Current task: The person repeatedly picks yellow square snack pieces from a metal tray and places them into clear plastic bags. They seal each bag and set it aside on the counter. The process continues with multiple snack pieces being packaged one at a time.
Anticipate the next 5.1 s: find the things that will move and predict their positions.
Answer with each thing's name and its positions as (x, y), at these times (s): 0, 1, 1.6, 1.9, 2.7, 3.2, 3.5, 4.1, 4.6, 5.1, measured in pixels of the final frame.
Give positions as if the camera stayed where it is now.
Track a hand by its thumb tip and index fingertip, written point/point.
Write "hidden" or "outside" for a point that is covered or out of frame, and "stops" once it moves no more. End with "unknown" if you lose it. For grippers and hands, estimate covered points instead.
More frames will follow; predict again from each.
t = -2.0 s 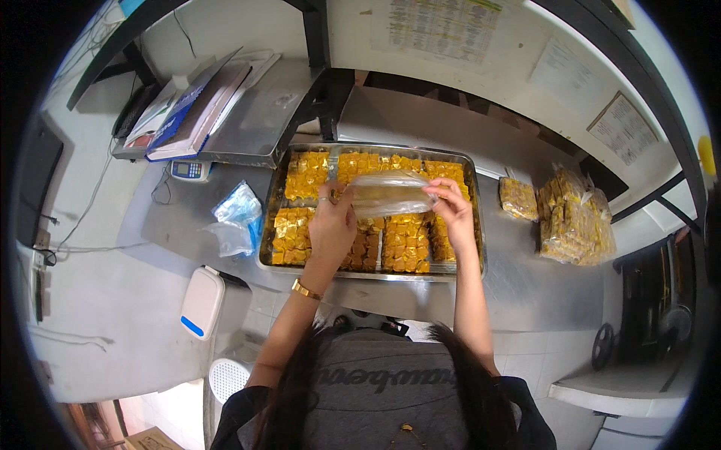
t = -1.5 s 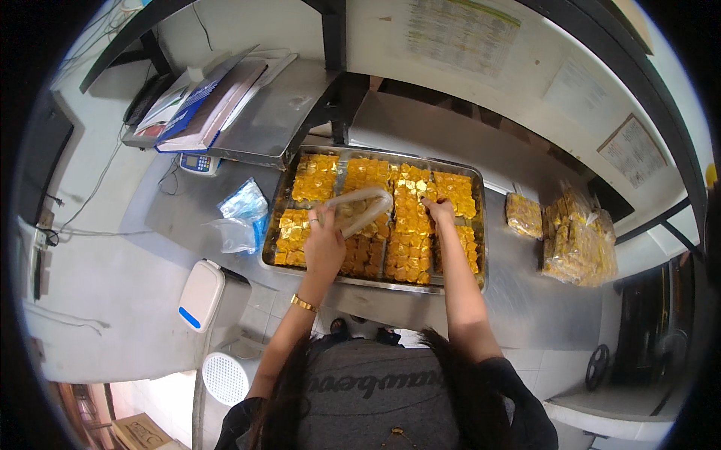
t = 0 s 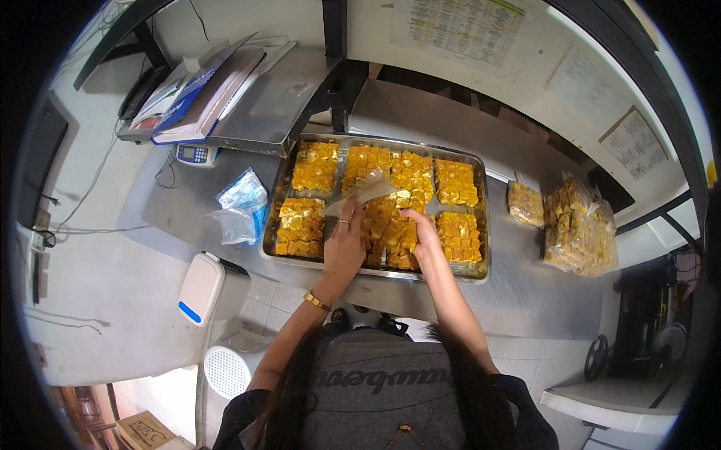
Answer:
clear plastic bag: (360, 193) (376, 202) (354, 207) (400, 198) (421, 214) (409, 190) (391, 234) (386, 244) (397, 244) (382, 225)
sheet of yellow snack squares: (393, 228) (413, 200) (397, 194) (407, 195) (416, 206) (405, 206) (391, 243) (386, 250) (398, 248) (391, 234)
left hand: (358, 237)/(357, 206) (387, 247)/(389, 223) (412, 202)/(413, 197) (396, 230)/(382, 214) (411, 250)/(415, 216) (365, 175)/(374, 178) (363, 212)/(368, 203) (390, 244)/(396, 231) (405, 253)/(413, 231) (381, 205)/(390, 207)
right hand: (403, 211)/(402, 209) (399, 207)/(417, 194) (382, 226)/(389, 208) (415, 212)/(416, 204) (427, 200)/(417, 199) (415, 218)/(450, 177) (400, 215)/(398, 208) (364, 208)/(372, 204) (375, 193)/(384, 198) (393, 210)/(411, 185)

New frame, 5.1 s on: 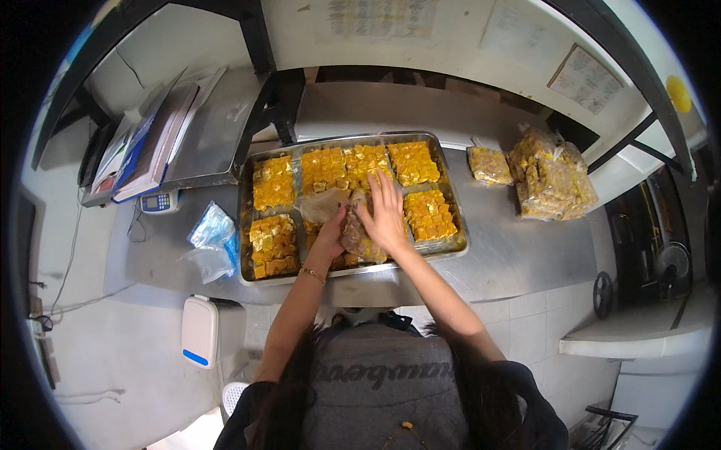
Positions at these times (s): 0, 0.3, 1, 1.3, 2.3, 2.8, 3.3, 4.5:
clear plastic bag: (351, 223) (357, 222) (386, 237) (389, 221) (390, 235) (418, 168) (491, 224) (399, 243)
sheet of yellow snack squares: (363, 229) (368, 229) (385, 240) (389, 226) (390, 238) (418, 170) (491, 226) (399, 248)
left hand: (345, 204)/(356, 203) (351, 203)/(358, 206) (394, 211)/(400, 199) (396, 193)/(398, 198) (401, 201)/(401, 194) (450, 165)/(451, 160) (458, 184)/(457, 184) (401, 211)/(403, 209)
right hand: (358, 205)/(369, 176) (361, 220)/(378, 194) (332, 192)/(347, 198) (402, 128)/(400, 144) (394, 210)/(377, 188) (454, 178)/(450, 187) (485, 198)/(470, 215) (410, 220)/(407, 213)

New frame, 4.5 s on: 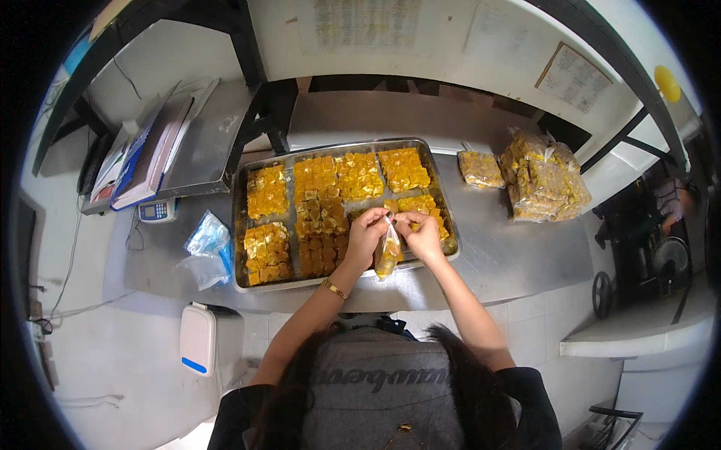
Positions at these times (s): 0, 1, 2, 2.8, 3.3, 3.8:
clear plastic bag: (388, 247) (393, 239) (395, 244) (430, 204) (487, 158) (482, 161)
sheet of yellow snack squares: (388, 253) (393, 243) (395, 247) (430, 207) (487, 158) (482, 161)
left hand: (388, 217)/(390, 214) (381, 212)/(388, 212) (388, 219)/(388, 213) (410, 178)/(407, 175) (301, 241)/(303, 218) (204, 309)/(191, 297)
right hand: (397, 224)/(394, 218) (394, 214)/(395, 209) (399, 215)/(397, 210) (447, 233)/(438, 214) (496, 157)/(492, 154) (487, 167)/(484, 173)

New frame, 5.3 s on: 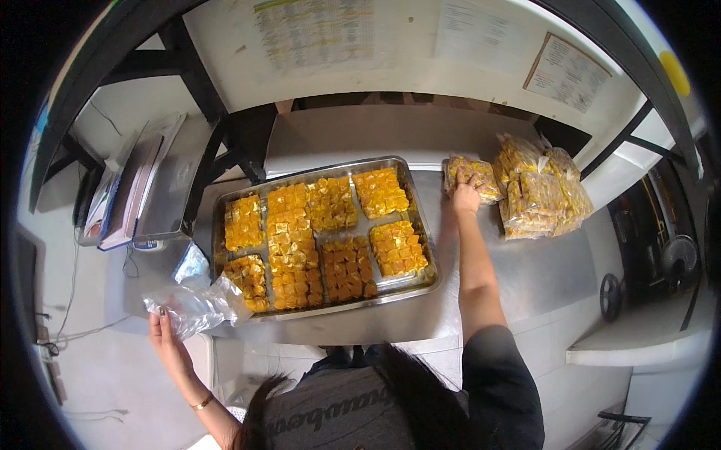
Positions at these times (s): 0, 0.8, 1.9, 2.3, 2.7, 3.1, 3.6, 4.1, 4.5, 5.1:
bunch of clear plastic bags: (197, 307) (230, 289) (196, 264) stops
clear plastic bag: hidden (244, 296) (266, 247) (275, 287) (287, 299) (290, 302) (310, 288) (319, 263) (331, 277) (329, 264)
left hand: (163, 315)/(162, 301) (197, 315)/(189, 289) (168, 270)/(153, 282) (275, 291)/(278, 287) (288, 294)/(291, 290) (275, 293)/(279, 286) (281, 276)/(281, 279) (290, 265)/(297, 264) (315, 272)/(311, 266) (300, 281)/(301, 268)
right hand: (447, 190)/(461, 168) (273, 254)/(256, 270) (301, 251)/(297, 247) (286, 278)/(286, 275) (296, 282)/(298, 280) (312, 280)/(315, 278) (335, 270)/(338, 268) (359, 279)/(353, 262) (342, 260)/(335, 239) (358, 250)/(353, 242)

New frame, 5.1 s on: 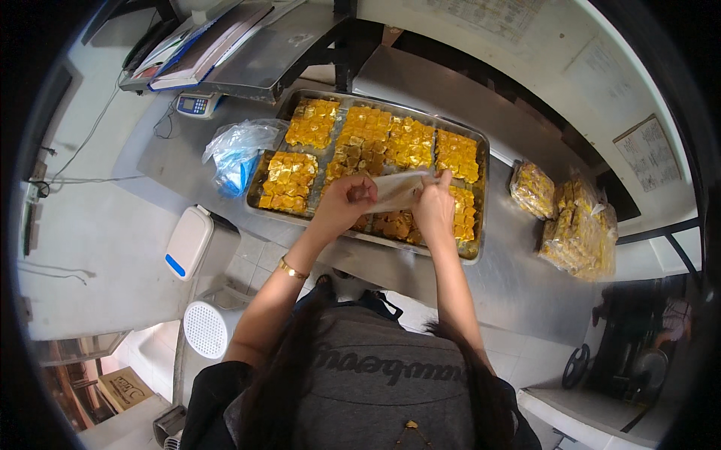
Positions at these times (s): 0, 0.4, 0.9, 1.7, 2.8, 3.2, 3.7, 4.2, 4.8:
clear plastic bag: (397, 193) (367, 202) (356, 198) (363, 124) (351, 191) (343, 191) (294, 142) (349, 110) (337, 116)
sheet of yellow snack squares: (356, 159) (356, 159) (356, 159) (356, 159) (356, 159) (356, 159) (361, 167) (369, 164) (360, 163)
left hand: (363, 196)/(371, 184) (337, 188)/(335, 163) (332, 209)/(334, 199) (309, 167)/(312, 154) (323, 209)/(324, 201) (307, 195)/(309, 192) (307, 167)/(294, 153) (352, 141)/(349, 131) (344, 141)/(346, 134)
right hand: (427, 194)/(424, 185) (410, 211)/(405, 194) (391, 206)/(393, 202) (425, 166)/(430, 143) (390, 208)/(384, 198) (383, 202)/(377, 196) (384, 151)/(403, 161) (383, 155)/(402, 150) (395, 142)/(392, 145)

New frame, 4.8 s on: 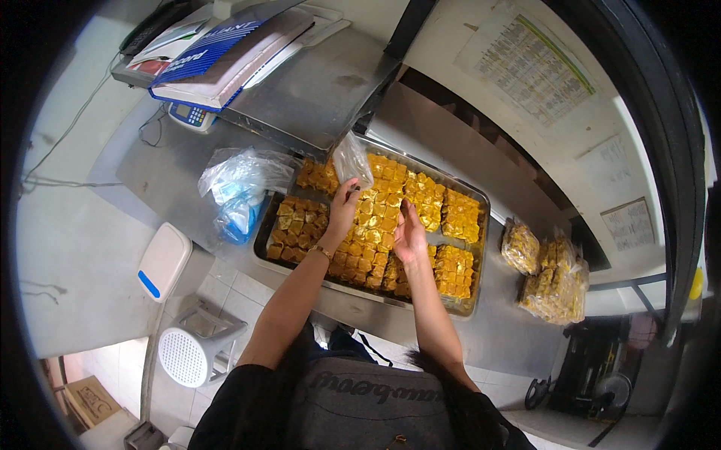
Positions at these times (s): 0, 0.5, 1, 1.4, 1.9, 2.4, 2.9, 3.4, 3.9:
clear plastic bag: (353, 161) (351, 162) (381, 171) (383, 219) (376, 241) (398, 243) (404, 241) (372, 247) (443, 258)
sheet of yellow snack squares: (375, 219) (380, 220) (406, 248) (396, 277) (404, 273) (416, 267) (418, 273) (402, 275) (444, 250)
left hand: (357, 190)/(358, 181) (360, 195)/(361, 183) (361, 196)/(360, 191) (355, 236)/(362, 218) (367, 282)/(381, 262) (378, 280)/(382, 257) (420, 250)/(413, 240) (434, 246)/(435, 240) (442, 284)/(441, 271)
right hand: (412, 202)/(403, 199) (411, 207)/(384, 206) (444, 248)/(422, 232) (433, 270)/(406, 254) (436, 266)/(413, 248) (447, 268)/(428, 245) (444, 266)/(423, 247) (427, 267)/(404, 251) (468, 267)/(451, 245)

